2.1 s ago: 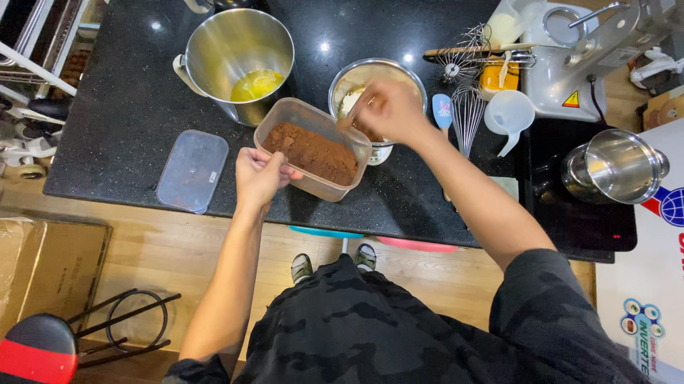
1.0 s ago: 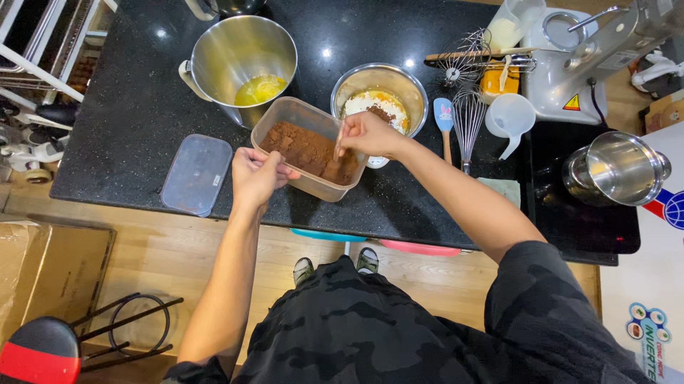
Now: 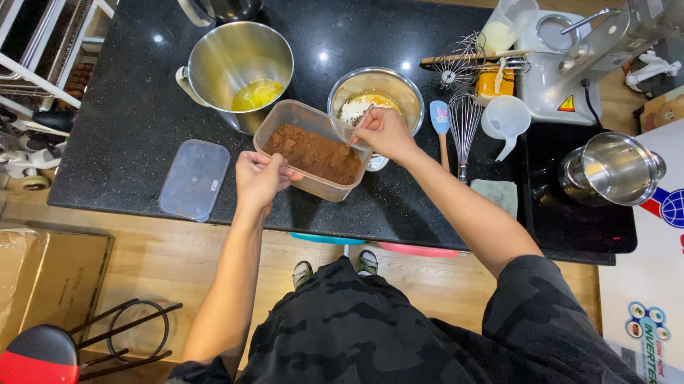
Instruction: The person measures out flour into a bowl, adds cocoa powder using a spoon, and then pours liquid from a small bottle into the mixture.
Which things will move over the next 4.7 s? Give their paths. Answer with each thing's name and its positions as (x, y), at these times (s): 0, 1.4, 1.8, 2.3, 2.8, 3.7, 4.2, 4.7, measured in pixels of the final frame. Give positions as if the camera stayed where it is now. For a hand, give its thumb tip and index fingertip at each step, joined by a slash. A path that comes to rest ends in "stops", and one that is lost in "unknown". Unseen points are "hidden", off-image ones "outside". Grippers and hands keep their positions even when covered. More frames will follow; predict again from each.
clear plastic tub of cocoa powder: (313, 151) (309, 151) (306, 157) (295, 186) stops
translucent plastic lid: (195, 180) (195, 180) (195, 180) (195, 180) (195, 180) (188, 176) (186, 183) (258, 181)
small clear spoon: (351, 131) (341, 142) (376, 106) (389, 103) (343, 143) (290, 189) (282, 187) hidden
left hand: (286, 159)/(271, 157) (282, 160)/(268, 160) (278, 168)/(264, 168) (271, 198)/(259, 197) (261, 188)/(255, 196) (214, 211)/(167, 185) (217, 215)/(173, 202) (274, 215)/(263, 193)
right hand: (355, 134)/(357, 136) (351, 135)/(356, 133) (392, 102)/(392, 105) (392, 107)/(391, 104) (357, 135)/(357, 132) (302, 192)/(303, 195) (294, 191)/(293, 192) (262, 187)/(289, 158)

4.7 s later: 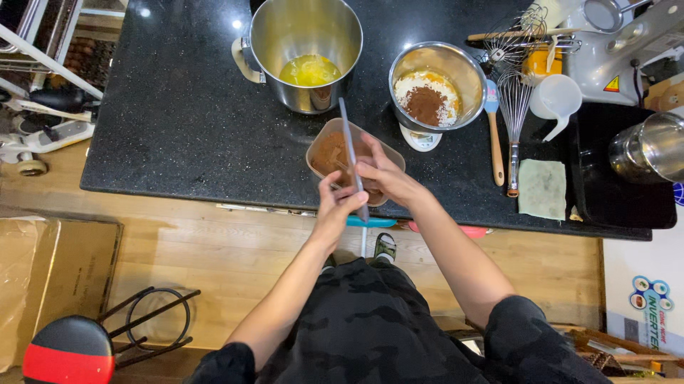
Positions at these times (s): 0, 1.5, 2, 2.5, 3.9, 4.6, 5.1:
clear plastic tub of cocoa powder: (351, 162) (351, 162) (351, 162) (471, 220) (536, 173) (500, 177) (558, 160)
translucent plastic lid: (353, 158) (357, 146) (371, 148) (519, 208) (561, 168) (516, 173) (574, 161)
left hand: (368, 193)/(337, 172) (355, 146)/(349, 113) (360, 146)/(352, 112) (455, 196)/(446, 189) (562, 257)/(557, 261) unknown
right hand: (354, 164)/(364, 136) (338, 199)/(361, 129) (346, 189)/(378, 134) (536, 227)/(545, 217) (560, 168)/(557, 167) (519, 181)/(518, 185) (567, 176)/(571, 177)

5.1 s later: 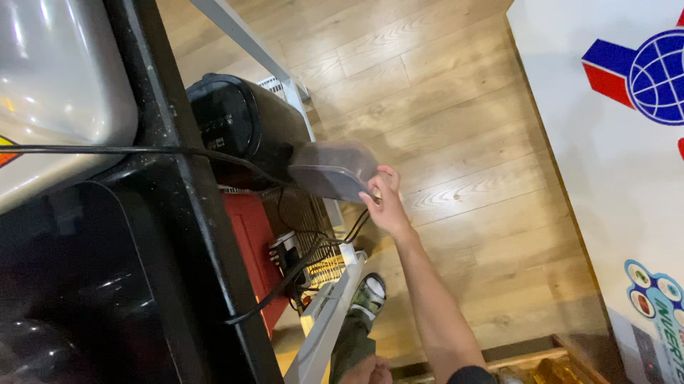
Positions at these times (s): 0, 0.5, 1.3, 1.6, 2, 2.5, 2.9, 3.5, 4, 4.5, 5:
clear plastic tub of cocoa powder: (337, 169) (316, 198) (313, 200) (341, 196) (390, 175) (312, 199) (294, 203) hidden hidden hidden hidden
translucent plastic lid: (331, 182) (311, 205) (311, 200) (334, 196) (384, 176) (307, 199) (291, 203) hidden hidden hidden hidden
black power cord: (166, 149) (166, 149) (166, 149) (166, 149) (158, 148) (141, 196) outside stops
left hand: (391, 359)/(379, 363) (383, 353)/(384, 342) (378, 367)/(384, 367) (416, 316)/(381, 293) (291, 156)/(256, 178) (348, 269)/(346, 266) (365, 317)/(362, 296) outside outside outside outside
right hand: (360, 195)/(368, 193) (340, 215)/(338, 207) (340, 208)/(344, 213) (359, 208)/(368, 210) (414, 194)/(427, 195) (334, 202)/(341, 201) (361, 207)/(355, 202) (439, 309)/(427, 300) outside outside outside

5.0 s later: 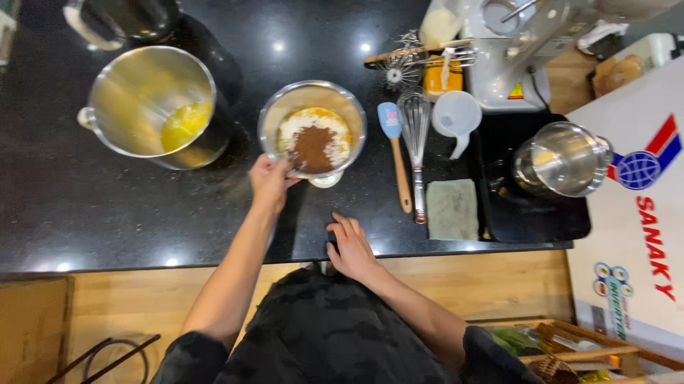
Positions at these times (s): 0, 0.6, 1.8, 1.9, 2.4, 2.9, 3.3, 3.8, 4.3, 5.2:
small steel mixing bowl: (312, 129) (234, 200) (234, 209) (239, 208) (261, 186) (284, 104) (314, 74) (323, 137) stops
pale green cloth: (452, 210) (458, 210) (353, 213) (387, 205) (451, 204) stops
steel balloon whisk: (417, 156) (417, 156) (417, 156) (417, 156) (417, 156) (388, 148) (401, 155) (402, 172) (423, 180) (373, 149)
blue spatula with wooden handle: (398, 156) (398, 156) (398, 156) (398, 156) (398, 156) (380, 147) (386, 155) (382, 160) stops
small white kitchen scale: (326, 179) (326, 179) (326, 179) (326, 179) (326, 179) (326, 179) (326, 179) (319, 153) (261, 134) (253, 132)
left hand: (290, 164)/(282, 159) (218, 249)/(207, 247) (206, 253)/(198, 244) (210, 251)/(203, 243) (240, 234)/(229, 228) (265, 147)/(254, 148) (289, 103)/(280, 100) (331, 153)/(305, 113) (287, 137)/(268, 99) (295, 203)/(287, 195)
right hand: (331, 245)/(330, 230) (427, 222)/(449, 211) (347, 244)/(345, 225) (382, 234)/(381, 219) (372, 186)/(375, 170) (355, 172)/(359, 170) (367, 190)/(369, 178) (394, 201)/(385, 183) (431, 194)/(421, 207) (391, 148)/(383, 145)

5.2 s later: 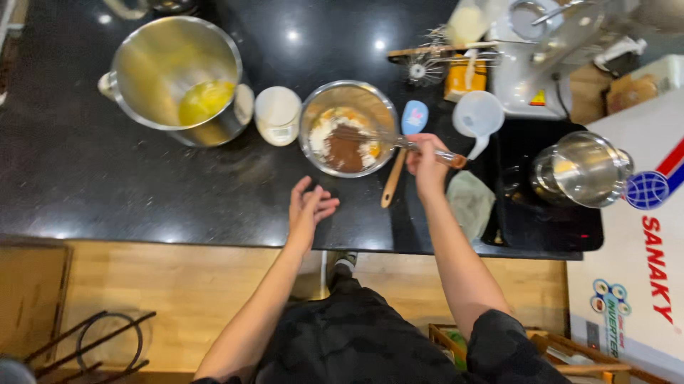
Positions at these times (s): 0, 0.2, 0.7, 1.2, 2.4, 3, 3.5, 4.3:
steel balloon whisk: (398, 142) (398, 151) hidden hidden hidden (376, 152) stops
dark glass bottle with white label: hidden hidden hidden (237, 228) hidden (197, 344) (303, 260) (350, 161)
small black bottle cap: hidden hidden hidden hidden hidden (175, 325) (273, 250) (339, 146)
left hand: (317, 189)/(307, 181) (279, 240)/(279, 229) (111, 339)/(142, 316) (205, 347)/(209, 349) (196, 282)/(192, 278) (212, 346)/(197, 321) (282, 255)/(277, 240) (342, 144)/(348, 128)
right hand: (418, 141)/(410, 138) (411, 151)/(409, 152) (199, 287)/(206, 294) (235, 247)/(240, 235) (217, 217)/(224, 212) (174, 376)/(193, 319) (290, 299)/(296, 263) (342, 200)/(364, 158)

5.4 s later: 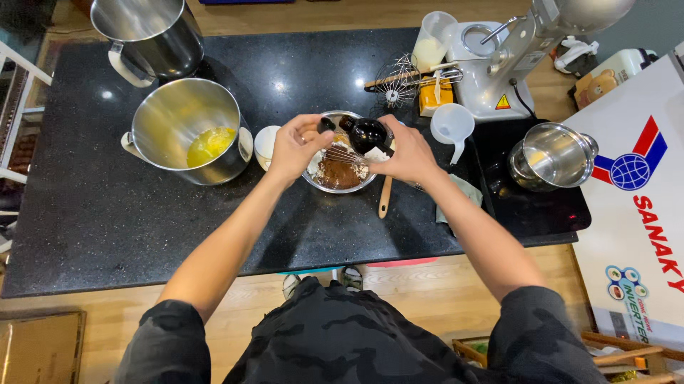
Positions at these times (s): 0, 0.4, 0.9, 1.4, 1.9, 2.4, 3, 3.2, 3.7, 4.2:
dark glass bottle with white label: (369, 137) (371, 139) (372, 139) (369, 135) (373, 138) (366, 136) (385, 130) (398, 133) (391, 134) (356, 138)
small black bottle cap: (326, 125) (332, 136) (332, 136) (332, 129) (337, 119) (335, 113) (338, 124) (341, 134) (334, 115) (330, 122)
left hand: (331, 137)/(323, 121) (337, 149)/(328, 129) (337, 149)/(329, 129) (336, 140)/(329, 124) (341, 132)/(334, 111) (337, 124)/(341, 101) (340, 133)/(335, 119) (342, 144)/(339, 130) (342, 115)/(339, 114) (331, 122)/(326, 120)
right hand: (364, 169)/(375, 127) (377, 169)/(377, 127) (386, 165)/(380, 124) (374, 166)/(375, 126) (371, 167)/(377, 129) (368, 165)/(369, 128) (376, 159)/(387, 122) (388, 162)/(402, 127) (385, 164)/(397, 127) (358, 167)/(366, 128)

